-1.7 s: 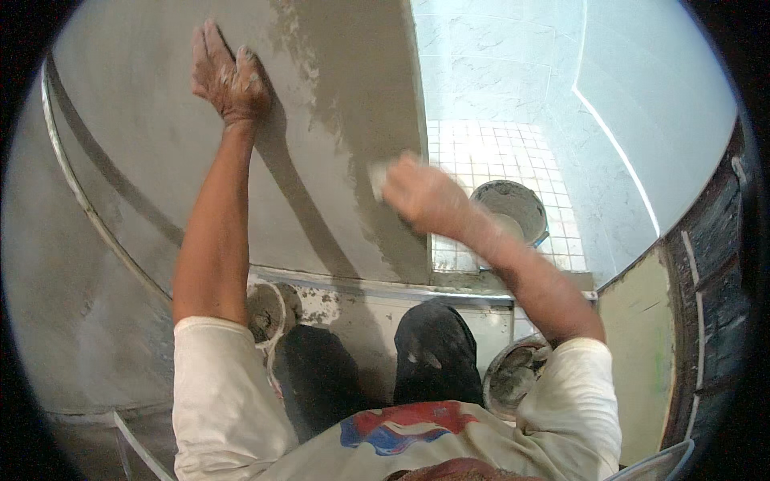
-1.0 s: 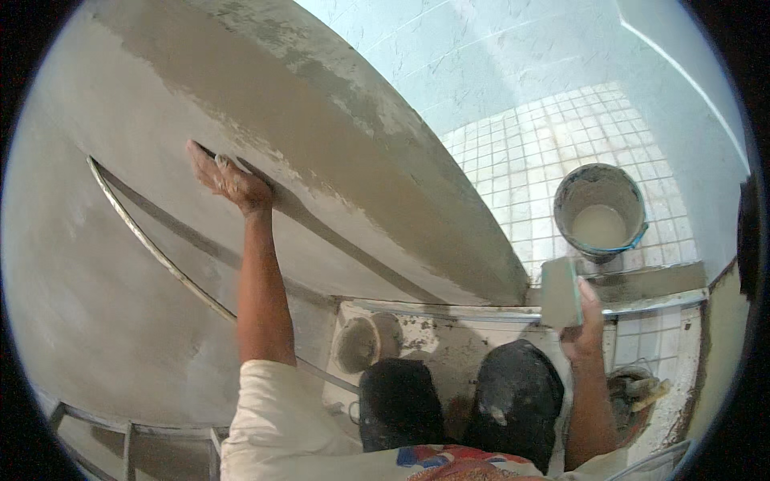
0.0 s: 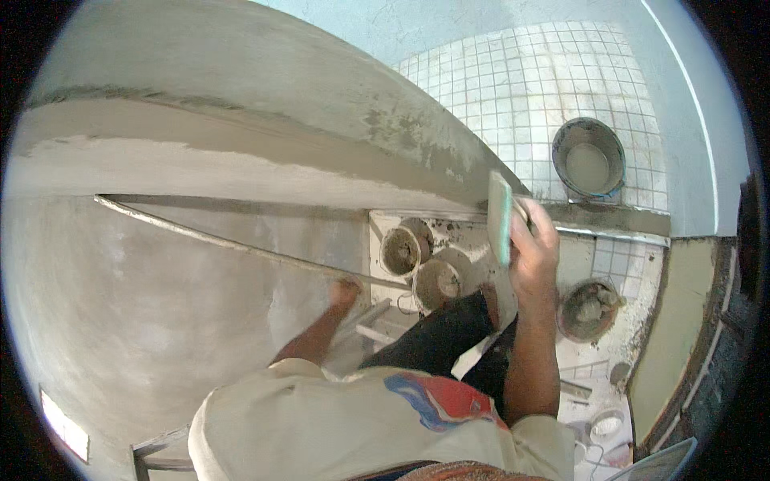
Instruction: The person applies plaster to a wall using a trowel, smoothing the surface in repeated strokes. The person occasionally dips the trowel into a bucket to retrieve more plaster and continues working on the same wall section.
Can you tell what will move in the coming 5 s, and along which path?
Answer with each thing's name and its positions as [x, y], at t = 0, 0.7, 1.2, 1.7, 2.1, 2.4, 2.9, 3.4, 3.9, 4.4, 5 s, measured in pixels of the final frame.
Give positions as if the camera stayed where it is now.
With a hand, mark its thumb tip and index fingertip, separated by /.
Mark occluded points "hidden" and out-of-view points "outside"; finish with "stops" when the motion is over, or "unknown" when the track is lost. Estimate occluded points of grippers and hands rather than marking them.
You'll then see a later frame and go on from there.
green sponge float trowel with wooden handle: [502, 219] [395, 122] [496, 182] [320, 166] [301, 165] [304, 137] [313, 183] [276, 171] [290, 182] [233, 63] [295, 57]
left hand: [359, 285]/[357, 280] [140, 158]/[132, 161] [156, 137]/[140, 150] [150, 141]/[136, 154] [157, 134]/[140, 146] [155, 138]/[141, 150] [157, 140]/[141, 151] [165, 138]/[150, 145] [163, 142]/[143, 156] [153, 149]/[140, 162] [163, 146]/[144, 162]
right hand: [507, 217]/[505, 201] [391, 118]/[413, 113] [484, 189]/[508, 184] [334, 186]/[330, 175] [314, 188]/[313, 179] [321, 172]/[311, 155] [329, 198]/[317, 187] [295, 184]/[280, 172] [312, 200]/[296, 185] [206, 50]/[259, 34] [280, 44]/[323, 42]

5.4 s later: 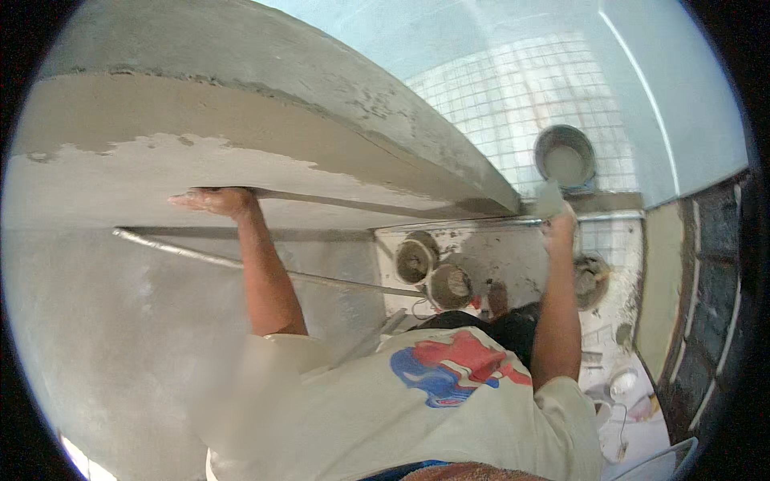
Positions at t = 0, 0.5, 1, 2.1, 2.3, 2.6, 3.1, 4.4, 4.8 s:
green sponge float trowel with wooden handle: [550, 200] [516, 159] [260, 94] [294, 100] [357, 104] [294, 108] [382, 119] [410, 112] [428, 138]
left hand: [215, 164]/[173, 187] [212, 174]/[182, 179] [210, 182]/[190, 185] [211, 182]/[187, 193] [212, 177]/[187, 190] [215, 178]/[190, 189] [212, 181]/[189, 188] [226, 172]/[200, 174] [228, 164]/[197, 169]
right hand: [552, 199]/[550, 196] [527, 162]/[520, 152] [282, 95]/[275, 57] [326, 81]/[286, 46] [374, 99]/[338, 66] [334, 100]/[288, 66] [399, 111]/[367, 85] [418, 110]/[394, 83] [441, 134]/[418, 112]

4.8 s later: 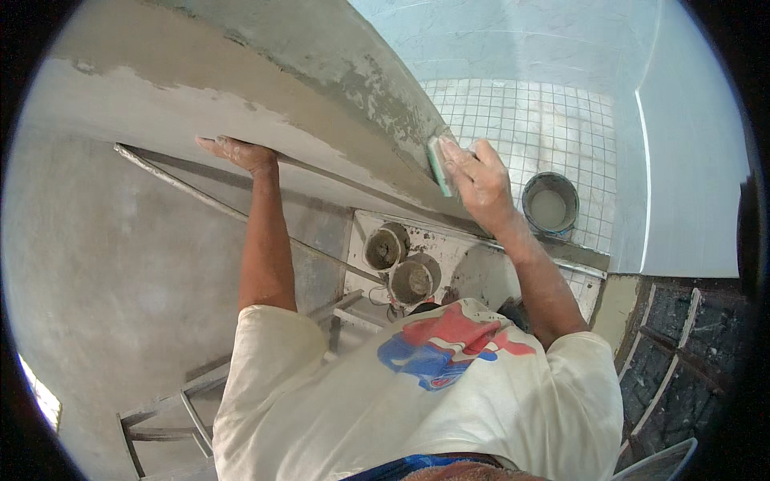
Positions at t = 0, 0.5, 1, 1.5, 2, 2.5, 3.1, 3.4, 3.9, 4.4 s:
green sponge float trowel with wooden handle: [443, 165] [413, 172] [496, 210] [537, 227] [546, 207] [544, 212] [560, 206] [518, 189] [440, 173] [456, 170]
left hand: [253, 120]/[220, 116] [248, 124]/[218, 117] [245, 123]/[208, 122] [243, 137]/[215, 132] [251, 165]/[233, 165] [259, 173]/[243, 174] [224, 160]/[221, 153] [196, 142]/[205, 123] [215, 118]/[210, 113] [205, 124]/[208, 113]
right hand: [454, 164]/[443, 142] [433, 172]/[422, 146] [505, 204]/[503, 195] [540, 226]/[537, 221] [547, 209]/[550, 204] [547, 213]/[549, 209] [558, 208]/[557, 197] [523, 192]/[520, 174] [441, 175]/[453, 166] [453, 167]/[462, 166]

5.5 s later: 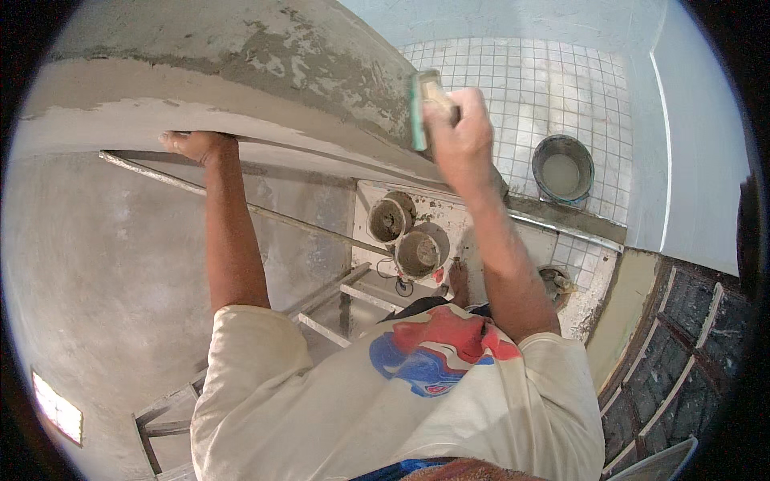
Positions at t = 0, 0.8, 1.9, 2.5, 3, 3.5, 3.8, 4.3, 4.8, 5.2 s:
green sponge float trowel with wooden handle: [426, 109] [485, 130] [367, 164] [354, 124] [330, 159] [381, 183] [400, 163] [434, 161] [447, 151] [400, 141]
left hand: [169, 121]/[173, 104] [177, 114]/[173, 105] [179, 117]/[171, 122] [181, 116]/[172, 119] [175, 119]/[168, 126] [177, 107]/[161, 121] [171, 106]/[160, 114] [170, 113]/[176, 93] stops
right hand: [418, 108]/[439, 101] [480, 141]/[495, 132] [377, 176]/[378, 166] [362, 154]/[364, 143] [348, 176]/[345, 165] [388, 195]/[390, 185] [401, 181]/[406, 170] [442, 153]/[453, 153] [453, 144]/[462, 149] [416, 131]/[433, 133]

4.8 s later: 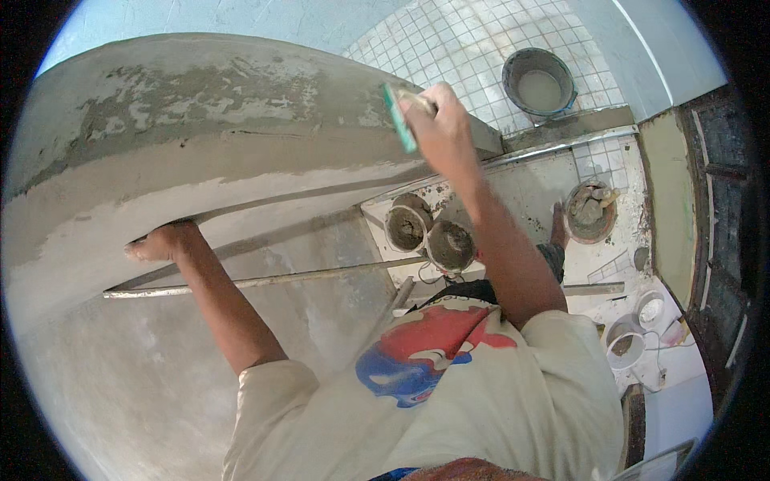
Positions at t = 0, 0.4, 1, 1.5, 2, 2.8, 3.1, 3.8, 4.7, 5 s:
green sponge float trowel with wooden handle: [404, 115] [331, 124] [405, 92] [559, 187] [577, 229] [572, 219] [570, 206] [435, 128] [415, 138] [410, 135]
left hand: [128, 224]/[127, 202] [127, 226]/[128, 203] [129, 223]/[130, 201] [118, 235]/[120, 203] [198, 199]/[191, 184] [321, 253]/[312, 248] [192, 236]/[189, 220] [124, 227]/[125, 203] stops
right hand: [404, 103]/[419, 106] [338, 103]/[363, 97] [404, 81]/[420, 88] [567, 183]/[561, 177] [582, 227]/[579, 223] [574, 227]/[577, 217] [576, 210]/[573, 198] [449, 129]/[423, 116] [444, 141]/[420, 122] [440, 136]/[414, 118]

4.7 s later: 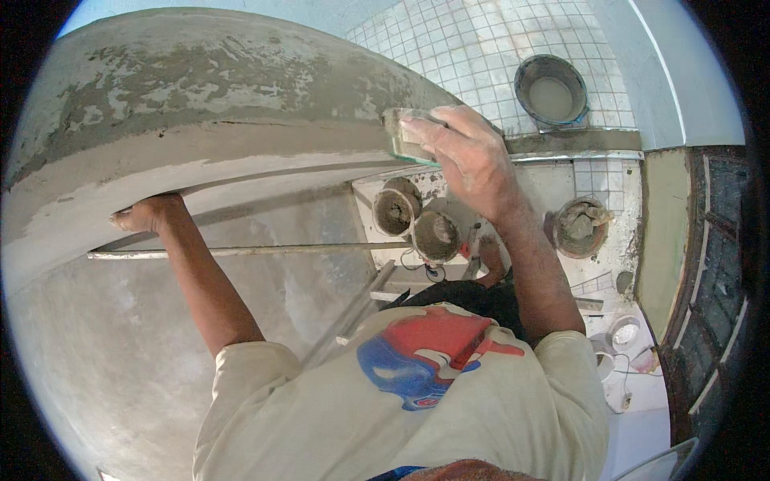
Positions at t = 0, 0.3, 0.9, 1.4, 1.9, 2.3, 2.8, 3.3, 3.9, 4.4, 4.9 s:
green sponge float trowel with wooden handle: [413, 136] [407, 132] [423, 126] [355, 133] [404, 123] [442, 125] [386, 144] [332, 165] [318, 154] [335, 134] [253, 171]
left hand: [108, 204]/[111, 171] [109, 201]/[112, 173] [111, 202]/[114, 171] [117, 200]/[117, 182] [118, 198]/[118, 191] [123, 180]/[120, 180] [116, 180]/[118, 183] [112, 196]/[114, 208] [114, 192]/[113, 206] [119, 193]/[118, 210] [125, 192]/[122, 207]
right hand: [442, 142]/[420, 120] [438, 138]/[414, 116] [443, 127]/[418, 105] [397, 132]/[361, 108] [418, 121]/[392, 96] [450, 121]/[440, 99] [377, 163]/[392, 142] [346, 177]/[351, 156] [332, 172]/[330, 156] [332, 165]/[329, 148] [281, 182]/[267, 168]

